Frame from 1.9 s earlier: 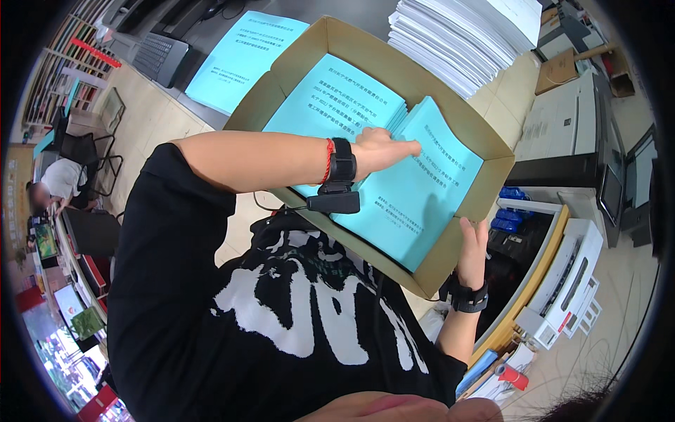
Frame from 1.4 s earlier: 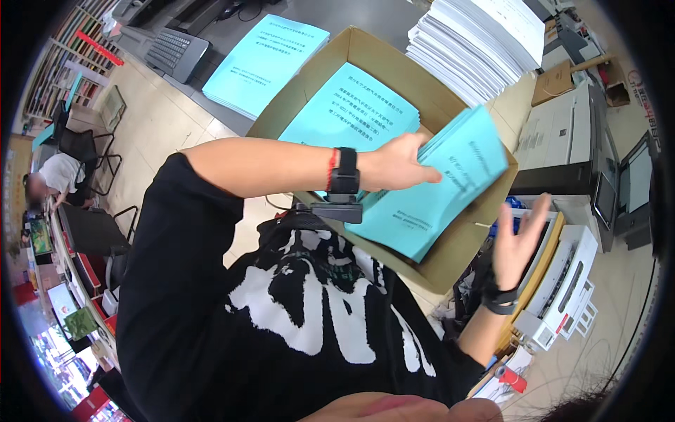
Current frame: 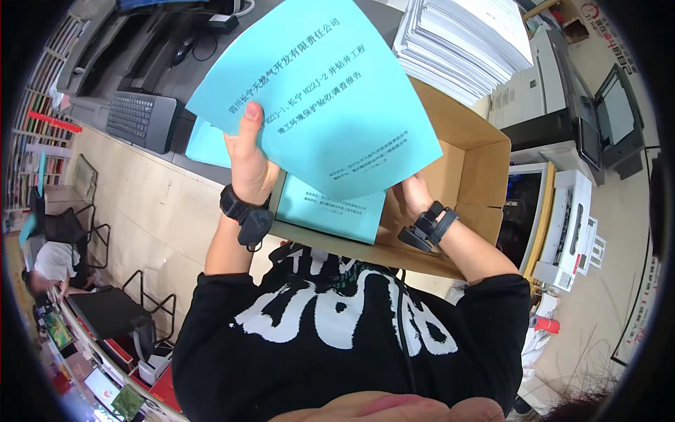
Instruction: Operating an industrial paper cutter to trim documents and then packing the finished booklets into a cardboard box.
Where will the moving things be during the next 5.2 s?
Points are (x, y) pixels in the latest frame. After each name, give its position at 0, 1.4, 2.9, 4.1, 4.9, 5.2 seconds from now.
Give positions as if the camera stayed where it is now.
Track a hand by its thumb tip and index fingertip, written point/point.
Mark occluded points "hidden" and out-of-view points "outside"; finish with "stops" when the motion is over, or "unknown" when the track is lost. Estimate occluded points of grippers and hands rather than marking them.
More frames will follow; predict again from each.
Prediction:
stack of turquoise booklets: (316, 100) (358, 127) (440, 190) (418, 199) stops
stack of turquoise booklets: (209, 142) (209, 142) (209, 142) (221, 108) (140, 181) (212, 325)
left hand: (245, 103)/(249, 75) (320, 168)/(301, 114) (420, 175)/(403, 162) (220, 128)/(213, 127) (109, 205)/(137, 178) (133, 321)/(163, 233)
right hand: (397, 165)/(390, 161) (411, 184)/(427, 118) (477, 195)/(484, 168) (296, 116)/(302, 99) (230, 115)/(255, 106) (369, 116)/(295, 125)

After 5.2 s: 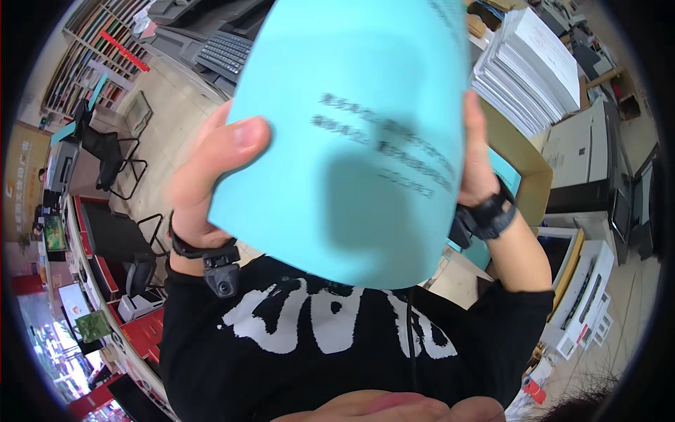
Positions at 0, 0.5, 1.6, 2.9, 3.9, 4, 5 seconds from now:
open cardboard box: (504, 174) (504, 174) (400, 108) (448, 150) (448, 150) (448, 150) hidden
stack of turquoise booklets: (348, 137) (432, 151) (367, 97) (467, 124) hidden hidden hidden
left hand: (245, 117)/(290, 98) (403, 136)/(408, 143) (323, 85)/(344, 65) (507, 214)/(517, 199) (479, 196)/(474, 199) (489, 178)/(485, 175) (525, 69)/(523, 71)
right hand: (464, 91)/(404, 88) (488, 151)/(476, 151) (404, 113)/(402, 121) (515, 282)/(518, 274) (565, 179)/(562, 180) (566, 170)/(564, 173) (579, 110)/(578, 109)

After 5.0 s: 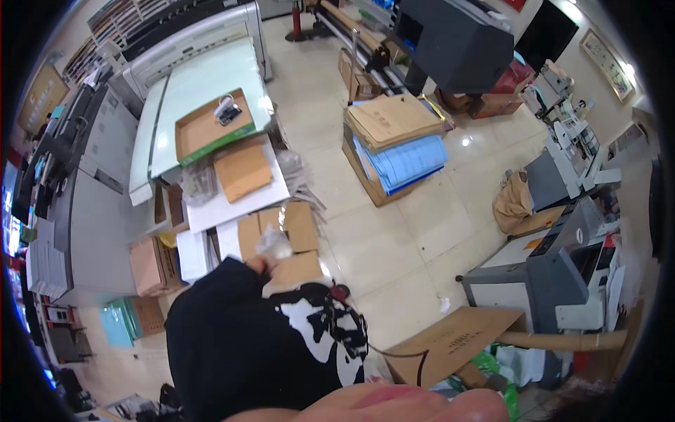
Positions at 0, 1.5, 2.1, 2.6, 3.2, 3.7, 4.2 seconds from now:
left hand: (279, 269)/(277, 270) (519, 102)/(516, 101) (525, 88)/(522, 88) (540, 90)/(538, 90) (545, 82)/(543, 83) (538, 61)/(536, 61) (520, 40)/(518, 40)
right hand: (387, 384)/(382, 381) (541, 166)/(539, 168) (558, 121)/(557, 122) (564, 118)/(563, 119) (564, 122)/(564, 124) (553, 114)/(552, 115) (553, 71)/(551, 73)

